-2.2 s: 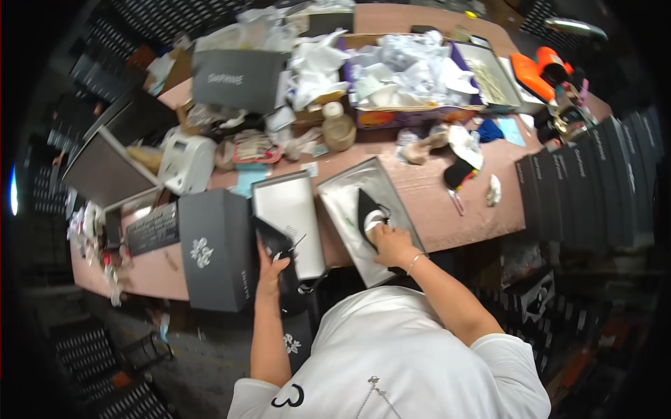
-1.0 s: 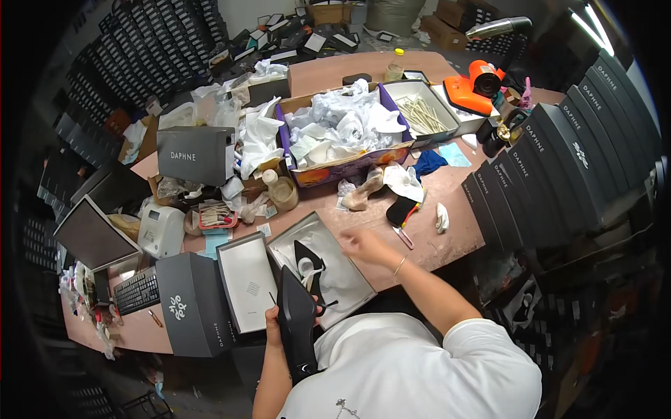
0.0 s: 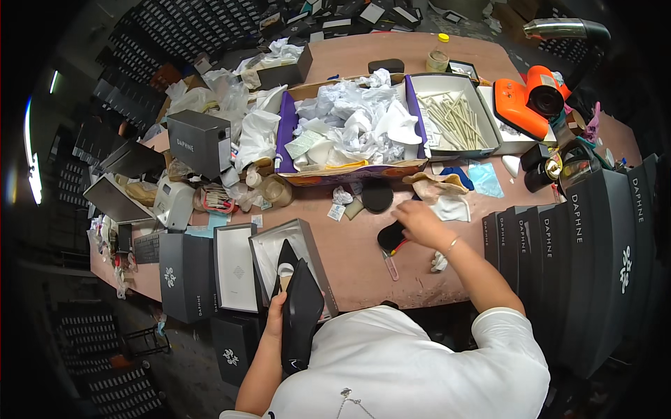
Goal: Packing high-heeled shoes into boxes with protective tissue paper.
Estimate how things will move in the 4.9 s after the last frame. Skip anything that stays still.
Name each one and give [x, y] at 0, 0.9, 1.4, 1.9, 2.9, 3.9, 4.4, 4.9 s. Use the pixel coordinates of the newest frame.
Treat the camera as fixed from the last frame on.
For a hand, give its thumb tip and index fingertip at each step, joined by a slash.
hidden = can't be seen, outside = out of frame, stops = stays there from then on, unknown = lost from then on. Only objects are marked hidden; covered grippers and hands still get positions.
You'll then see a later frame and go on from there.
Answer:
black high-heeled shoe: [301, 312] [290, 298] [280, 324] [274, 316] [264, 322] [271, 319] [247, 308] [223, 305]
black shoe brush: [391, 236] [371, 197] hidden hidden hidden hidden [261, 313] [270, 314]
left hand: [283, 295]/[313, 286] [282, 269]/[313, 272] [270, 291]/[292, 288] [260, 295]/[290, 289] [250, 292]/[275, 288] [254, 289]/[283, 282] [221, 282]/[245, 273] [192, 284]/[210, 272]
right hand: [406, 228]/[395, 212] [375, 196]/[378, 186] [276, 321]/[281, 313] [279, 332]/[284, 328] [287, 329]/[272, 332] [272, 312]/[269, 307] [282, 320]/[267, 315] [295, 319]/[271, 315]

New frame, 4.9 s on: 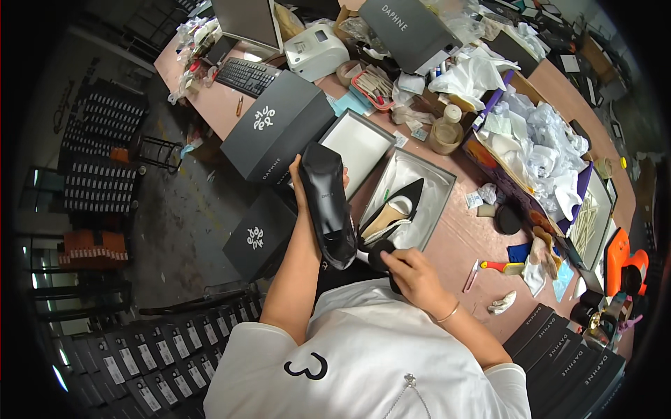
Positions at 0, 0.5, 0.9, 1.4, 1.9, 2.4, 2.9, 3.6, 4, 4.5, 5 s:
black high-heeled shoe: [327, 205] [355, 185] [346, 161] [347, 168] stops
black high-heeled shoe: [392, 213] [392, 213] [392, 213] [406, 200] [397, 248] [397, 267] [384, 244] [376, 251] [365, 214] [358, 219] [388, 220]
black shoe brush: [382, 256] [362, 257] [500, 231] [503, 220] [443, 242] [417, 212] [369, 264] [372, 231] [384, 246] [400, 264] [443, 253]
left hand: [297, 153]/[332, 157] [325, 149]/[369, 156] [352, 154]/[345, 129] [388, 236]/[394, 191] [373, 204]/[403, 206] [379, 223]/[412, 243] [361, 196]/[397, 215] [351, 196]/[382, 206] [322, 161]/[363, 166] [322, 170]/[364, 166] [347, 172]/[396, 163]
right hand: [391, 273]/[379, 256] [364, 267]/[345, 249] [499, 237]/[505, 224] [511, 222]/[513, 214] [450, 254]/[452, 235] [417, 219]/[423, 216] [371, 273]/[368, 265] [385, 247]/[383, 240] [390, 271]/[381, 252] [410, 280]/[400, 263] [449, 266]/[445, 251]

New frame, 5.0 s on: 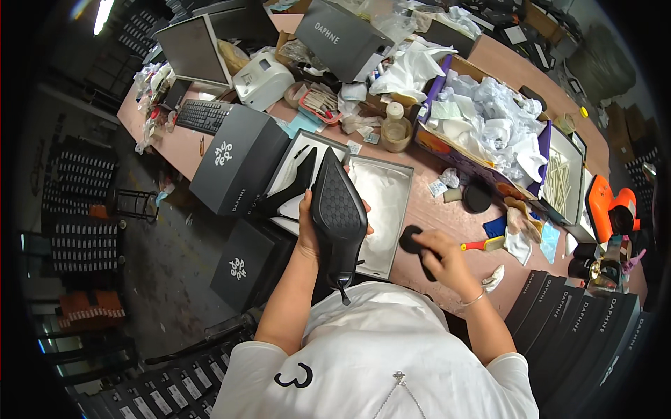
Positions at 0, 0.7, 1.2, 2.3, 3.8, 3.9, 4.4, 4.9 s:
black high-heeled shoe: [338, 220] [392, 226] [382, 227] [376, 221] [431, 237] [429, 237] [398, 224] [386, 213]
black shoe brush: [416, 245] [459, 223] stops
small crumpled white wad: [494, 278] [494, 278] [494, 278] [494, 278] [494, 278] [494, 278] [512, 220] [516, 213]
left hand: [300, 186]/[347, 169] [364, 219]/[359, 203] [355, 248]/[384, 251] [357, 247]/[380, 253] [420, 255]/[418, 227] [420, 252]/[417, 228] [399, 222]/[399, 212] [378, 212]/[382, 202]
right hand: [424, 255]/[415, 242] [394, 236]/[413, 202] [394, 235]/[412, 201] [388, 245]/[390, 217] [423, 287]/[435, 269] [427, 286]/[432, 272] [509, 231]/[520, 216] [419, 264]/[420, 214]

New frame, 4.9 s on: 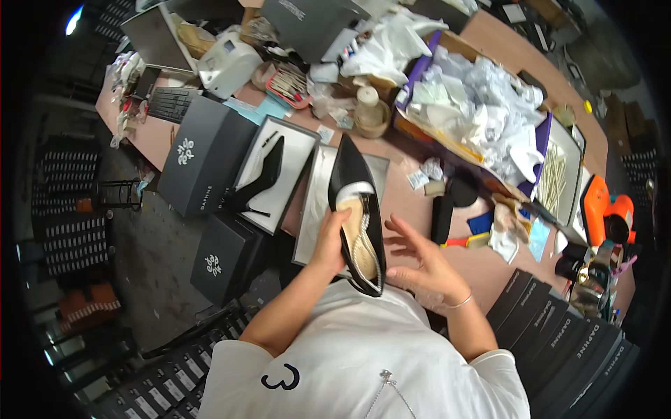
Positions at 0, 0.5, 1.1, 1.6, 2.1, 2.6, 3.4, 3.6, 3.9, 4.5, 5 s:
black high-heeled shoe: [356, 213] [417, 210] [426, 231] [391, 308] [373, 307] [308, 302] [334, 261] [340, 292] [323, 265] [309, 265] [255, 167]
white tissue shoe bag: [318, 204] [318, 204] [341, 212] [339, 226] [328, 252] [280, 255] [334, 251] [345, 282] [322, 263] [307, 260] [264, 172]
left hand: [347, 212]/[353, 199] [392, 236]/[393, 213] [340, 177]/[340, 170] [333, 251]/[314, 256] [315, 240]/[324, 234] [278, 256]/[297, 245] [304, 329]/[310, 327] [309, 341]/[331, 348] [304, 334]/[321, 341] [276, 305]/[295, 284] [268, 196]/[287, 186]
right hand: [388, 276]/[392, 219] [396, 275]/[415, 228] [420, 293]/[420, 256] [446, 314]/[389, 280] [421, 302]/[366, 282] [361, 300]/[314, 271] [338, 289]/[345, 267] [362, 299]/[362, 269] [350, 281]/[353, 253] [320, 266]/[335, 248] [301, 285]/[346, 255]

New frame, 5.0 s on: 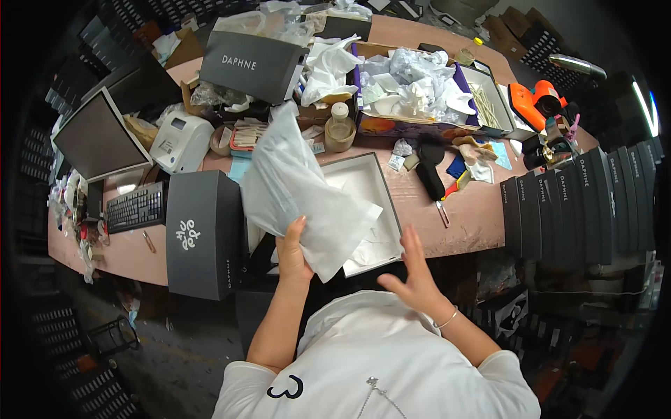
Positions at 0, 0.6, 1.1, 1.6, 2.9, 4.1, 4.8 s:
black high-heeled shoe: [259, 257] [259, 257] [259, 257] [259, 257] [283, 230] stops
black high-heeled shoe: [294, 194] [464, 237] [380, 205] [335, 223] stops
white tissue shoe bag: [302, 197] [462, 238] [380, 205] [335, 223] stops
white tissue shoe bag: [372, 243] [358, 229] [316, 143] [305, 232] [287, 320] [281, 298] [266, 317]
left hand: [310, 221]/[313, 211] [346, 198]/[344, 186] [312, 176]/[309, 167] [320, 260]/[315, 258] [294, 277]/[282, 257] [282, 245]/[280, 241] [244, 316]/[239, 306]
right hand: [383, 275]/[400, 229] [474, 244]/[457, 233] [377, 234]/[382, 216] [329, 234]/[328, 229] [299, 266]/[295, 257] [310, 251]/[309, 245] [298, 282]/[296, 252]

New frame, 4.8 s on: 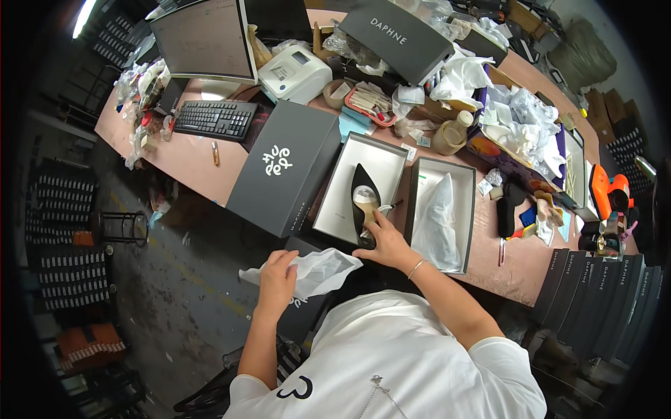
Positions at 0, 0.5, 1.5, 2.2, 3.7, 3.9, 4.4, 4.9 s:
black high-heeled shoe: [365, 204] [441, 215] [424, 261] [416, 251] [395, 245] [391, 250] [397, 245] [384, 264]
white tissue shoe bag: [309, 272] [322, 267] [379, 206] [360, 227] [392, 236] [391, 238] [403, 237] [371, 248]
left hand: [296, 262]/[296, 251] [331, 226]/[332, 223] [361, 203]/[360, 199] [394, 231]/[397, 224] [387, 239]/[384, 235] [384, 241]/[382, 239] [382, 240]/[380, 237] [313, 234]/[342, 240]
right hand: [359, 253]/[369, 225] [507, 241]/[458, 221] [494, 264]/[441, 252] [468, 249]/[429, 245] [419, 232]/[430, 208] [412, 222]/[414, 210] [423, 232]/[433, 214] [388, 254]/[368, 236]

